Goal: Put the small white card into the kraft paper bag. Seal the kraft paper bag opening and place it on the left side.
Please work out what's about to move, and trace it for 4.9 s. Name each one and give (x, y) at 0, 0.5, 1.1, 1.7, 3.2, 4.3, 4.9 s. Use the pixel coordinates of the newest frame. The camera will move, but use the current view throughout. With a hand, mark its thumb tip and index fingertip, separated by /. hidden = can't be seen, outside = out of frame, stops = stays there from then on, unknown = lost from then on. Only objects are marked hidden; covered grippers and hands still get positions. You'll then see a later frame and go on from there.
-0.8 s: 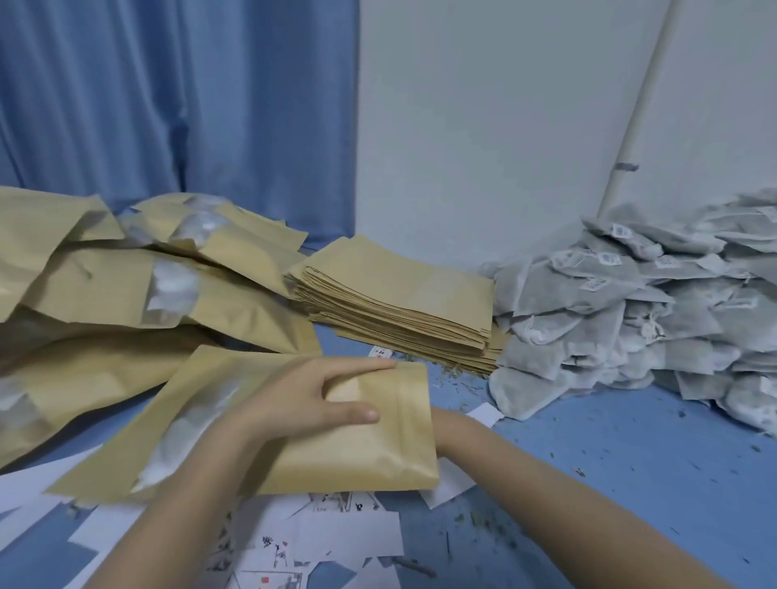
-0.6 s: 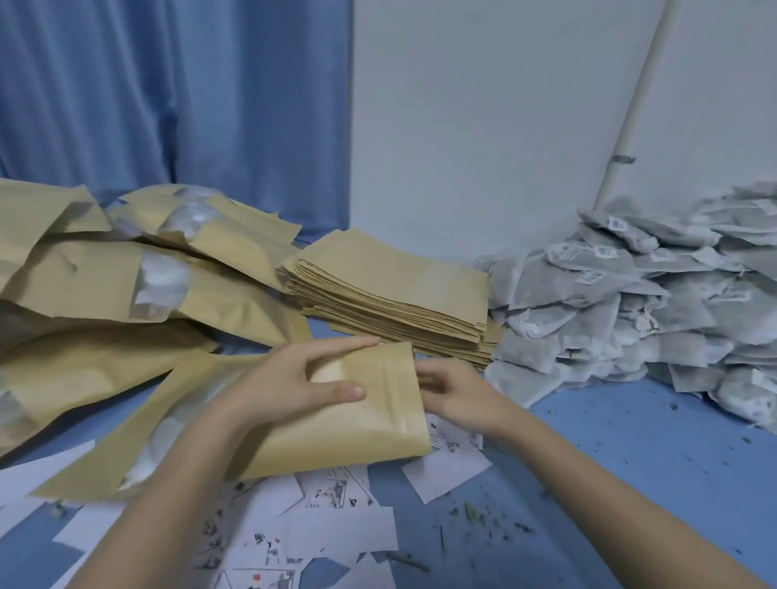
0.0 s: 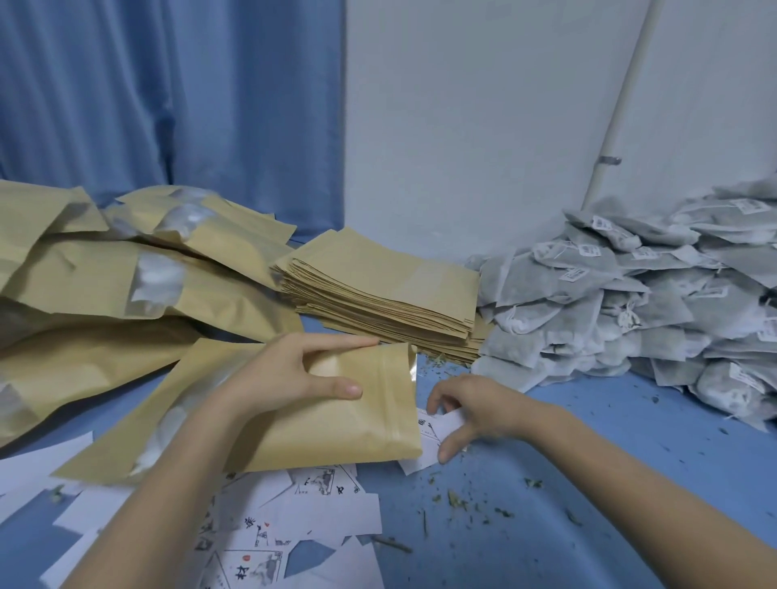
kraft paper zip bag with window: (261, 419) (295, 413) (310, 386) (430, 340) (577, 379) (602, 384) (593, 369)
small white card: (433, 437) (452, 410) (481, 353) (511, 100) hidden hidden hidden
left hand: (365, 394)/(380, 339) (377, 381)/(394, 321) (456, 385)/(449, 284) (365, 170)/(411, 166) (508, 168)/(492, 199) (537, 189)/(531, 220) (522, 197)/(518, 216)
right hand: (431, 457)/(425, 413) (407, 353)/(403, 367) (407, 315)/(407, 314) (444, 178)/(402, 170) (637, 205)/(669, 171) (557, 230)/(574, 207) (604, 217)/(661, 203)

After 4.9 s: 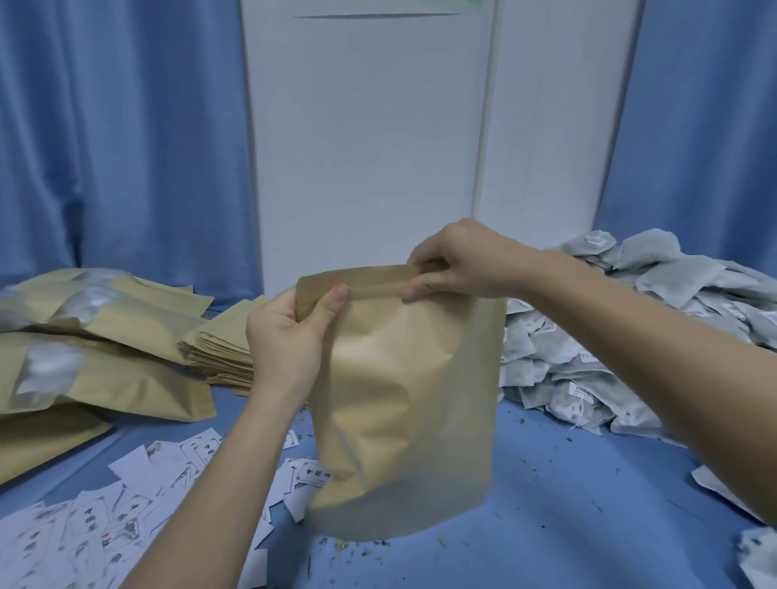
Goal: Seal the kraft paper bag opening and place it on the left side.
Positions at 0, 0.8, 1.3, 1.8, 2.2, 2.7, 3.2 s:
kraft paper zip bag with window: (403, 403) (408, 420) (421, 417) (414, 405) (401, 370) (400, 365) (130, 237)
left hand: (341, 284)/(337, 298) (325, 287)/(320, 300) (341, 287)/(337, 311) (345, 286)/(336, 305) (373, 367)/(360, 344) (348, 322)/(359, 325) (60, 272)/(123, 271)
right hand: (399, 294)/(439, 280) (451, 289)/(503, 269) (329, 274)/(388, 288) (420, 242)/(471, 284) (459, 215)/(495, 271) (455, 355)/(443, 358) (211, 234)/(196, 256)

